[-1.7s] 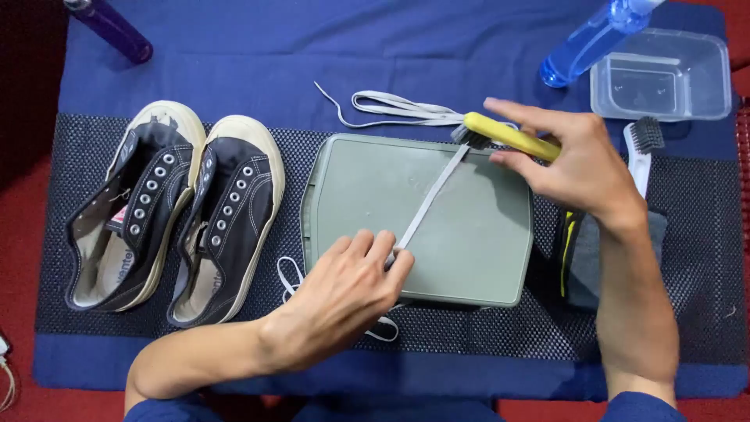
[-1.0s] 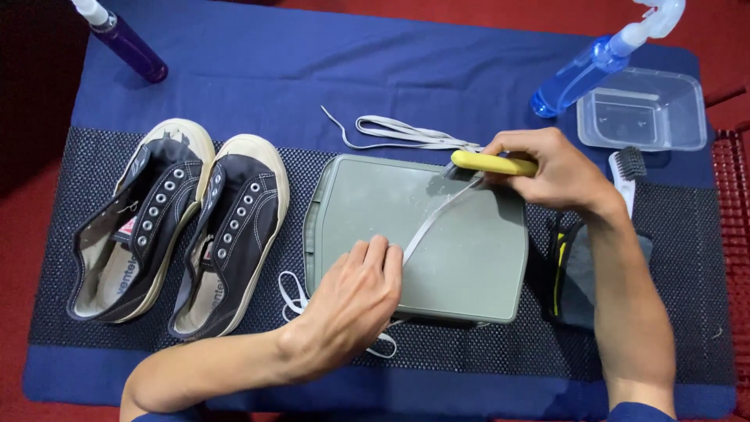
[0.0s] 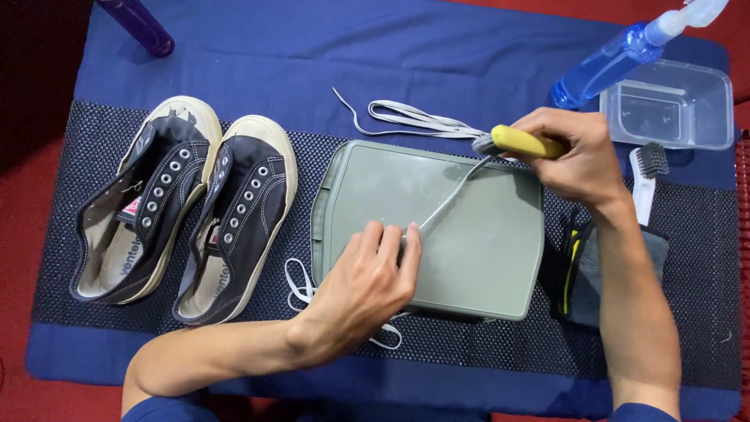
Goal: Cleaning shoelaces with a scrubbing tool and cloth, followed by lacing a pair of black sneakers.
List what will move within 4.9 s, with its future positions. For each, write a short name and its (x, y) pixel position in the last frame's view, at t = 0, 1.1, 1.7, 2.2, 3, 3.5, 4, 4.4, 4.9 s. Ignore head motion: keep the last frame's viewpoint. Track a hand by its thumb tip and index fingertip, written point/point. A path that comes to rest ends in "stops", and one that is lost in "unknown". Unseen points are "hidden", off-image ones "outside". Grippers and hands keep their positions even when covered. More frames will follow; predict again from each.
yellow scrubbing brush: (521, 143) (472, 246) (459, 248) (467, 240) (474, 236) (471, 233) (479, 223) (484, 208) (474, 227)
white shoelace: (425, 226) (415, 247) (409, 253) (413, 248) stops
left hand: (384, 250)/(408, 222) (383, 283)/(418, 241) (375, 287)/(416, 246) (378, 286)/(411, 250) (387, 296)/(393, 279) (389, 304)/(392, 294) (384, 300)/(388, 302) (389, 298)/(391, 299) (391, 303)/(394, 297)
right hand: (512, 149)/(505, 139) (499, 273)/(443, 232) (489, 266)/(436, 222) (493, 273)/(439, 225) (502, 266)/(445, 219) (499, 264)/(444, 219) (503, 251)/(452, 208) (503, 236)/(457, 190) (497, 257)/(445, 215)

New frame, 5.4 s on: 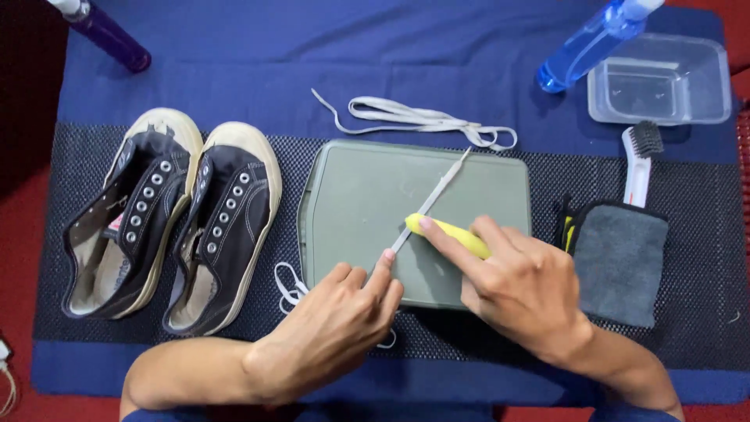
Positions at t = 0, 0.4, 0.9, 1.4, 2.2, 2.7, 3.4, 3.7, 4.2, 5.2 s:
yellow scrubbing brush: (451, 236) (477, 191) (464, 210) (452, 231) (448, 229) (465, 205) (467, 205) (485, 180) (474, 196) (471, 200)
left hand: (375, 302)/(379, 297) (373, 301)/(381, 297) (379, 299)/(381, 292) (380, 292)/(386, 287) (377, 277)/(403, 240) (374, 276)/(397, 240) stops
right hand: (482, 264)/(419, 220) (498, 209)/(444, 173) (484, 238)/(431, 195) (480, 261)/(421, 218) (483, 255)/(422, 210) (489, 231)/(433, 192) (498, 223)/(442, 183) (504, 198)/(457, 162) (496, 217)/(442, 179) (493, 229)/(441, 183)

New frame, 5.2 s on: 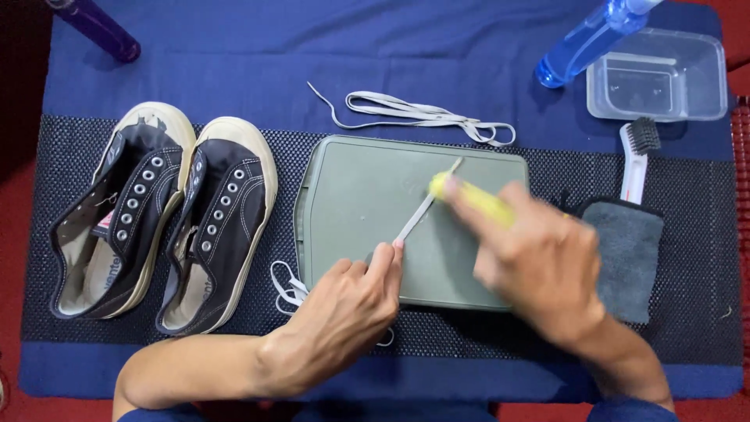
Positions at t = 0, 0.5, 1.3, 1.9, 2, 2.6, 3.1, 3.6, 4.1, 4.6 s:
yellow scrubbing brush: (472, 198) (475, 196) (467, 196) (495, 176) (467, 214) (465, 218) (482, 198) (492, 184) (435, 244) (473, 171)
white shoelace: (404, 233) (404, 233) (403, 234) (404, 233) (403, 233) (404, 234) (405, 233) (405, 232) (415, 219) (402, 229)
right hand: (495, 227)/(442, 180) (499, 222)/(445, 177) (487, 242)/(431, 194) (510, 195)/(469, 156) (493, 248)/(439, 198) (492, 248)/(437, 202) (506, 232)/(454, 181) (512, 208)/(464, 164) (461, 265)/(403, 233) (499, 180)/(462, 156)

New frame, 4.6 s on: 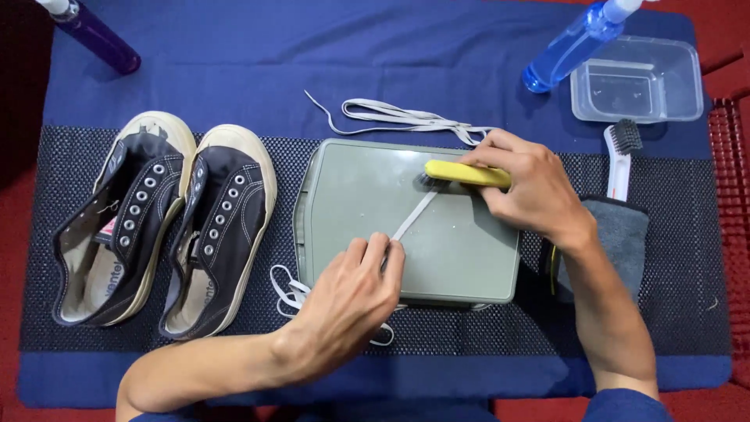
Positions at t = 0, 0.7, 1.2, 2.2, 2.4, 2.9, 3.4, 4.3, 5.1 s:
yellow scrubbing brush: (466, 175) (471, 169) (453, 164) (636, 95) (655, 87) (462, 211) (443, 236) (624, 101) (523, 155)
left hand: (364, 270)/(390, 245) (359, 259)/(372, 258) (365, 268)/(387, 253) (366, 273)/(388, 241) (370, 270)/(390, 241) (376, 271)/(389, 245) (384, 264)/(383, 265) (376, 268)/(385, 248) (380, 266)/(385, 253)
right hand: (491, 182)/(456, 161) (511, 183)/(481, 175) (491, 175)/(463, 159) (635, 109)/(648, 89) (651, 106)/(670, 77) (492, 249)/(433, 195) (475, 274)/(412, 228) (629, 113)/(628, 92) (554, 175)/(517, 131)

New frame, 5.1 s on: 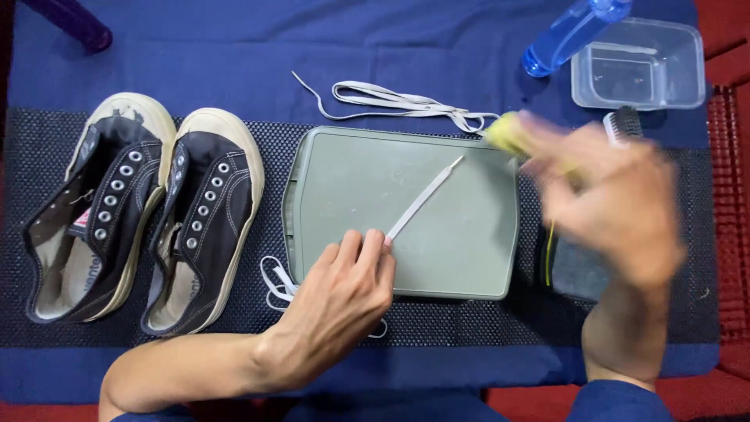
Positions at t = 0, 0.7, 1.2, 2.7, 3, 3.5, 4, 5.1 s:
yellow scrubbing brush: (524, 143) (450, 229) (455, 214) (479, 170) (489, 167) (480, 170) (471, 184) (442, 218)
left hand: (372, 260)/(377, 246) (369, 262)/(371, 272) (373, 262)/(372, 263) (369, 263)/(370, 267) (371, 262)/(370, 266) (370, 263)/(370, 271) (373, 264)/(373, 261) (376, 265)/(394, 226)
right hand: (555, 165)/(518, 117) (478, 263)/(419, 214) (478, 244)/(423, 197) (496, 196)/(446, 152) (508, 197)/(462, 149) (505, 198)/(450, 151) (502, 220)/(441, 169) (465, 241)/(409, 206)

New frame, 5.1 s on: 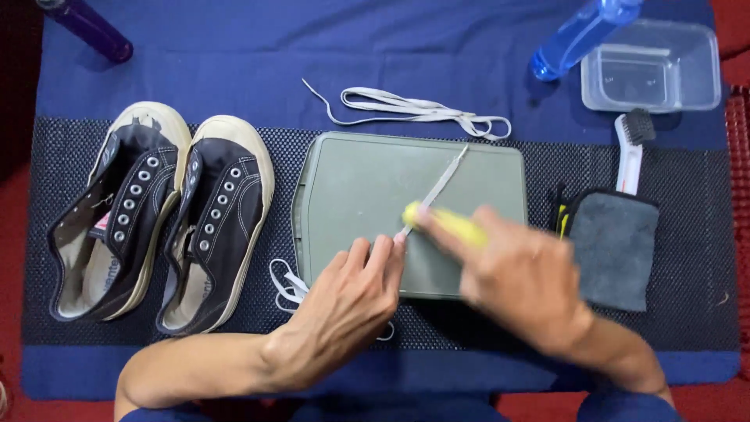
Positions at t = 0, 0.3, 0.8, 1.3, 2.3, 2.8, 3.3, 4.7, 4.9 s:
yellow scrubbing brush: (446, 223) (458, 212) (445, 230) (442, 241) (495, 172) (486, 181) (458, 229) (456, 229) (496, 168)
white shoelace: (405, 230) (408, 229) (404, 233) (418, 215) (409, 228) (408, 229) (402, 236) (404, 231) (405, 231)
left hand: (381, 269)/(399, 231) (383, 269)/(401, 232) (380, 269)/(400, 231) (380, 272)/(398, 232) (374, 270)/(400, 232) (374, 272)/(399, 231) (371, 291)/(395, 241) (366, 287)/(398, 237) (362, 288)/(398, 237)
right hand: (469, 245)/(413, 211) (485, 248)/(425, 198) (476, 260)/(413, 217) (473, 273)/(409, 228) (515, 200)/(465, 153) (510, 212)/(456, 164) (489, 262)/(427, 214) (485, 263)/(423, 214) (513, 195)/(471, 146)

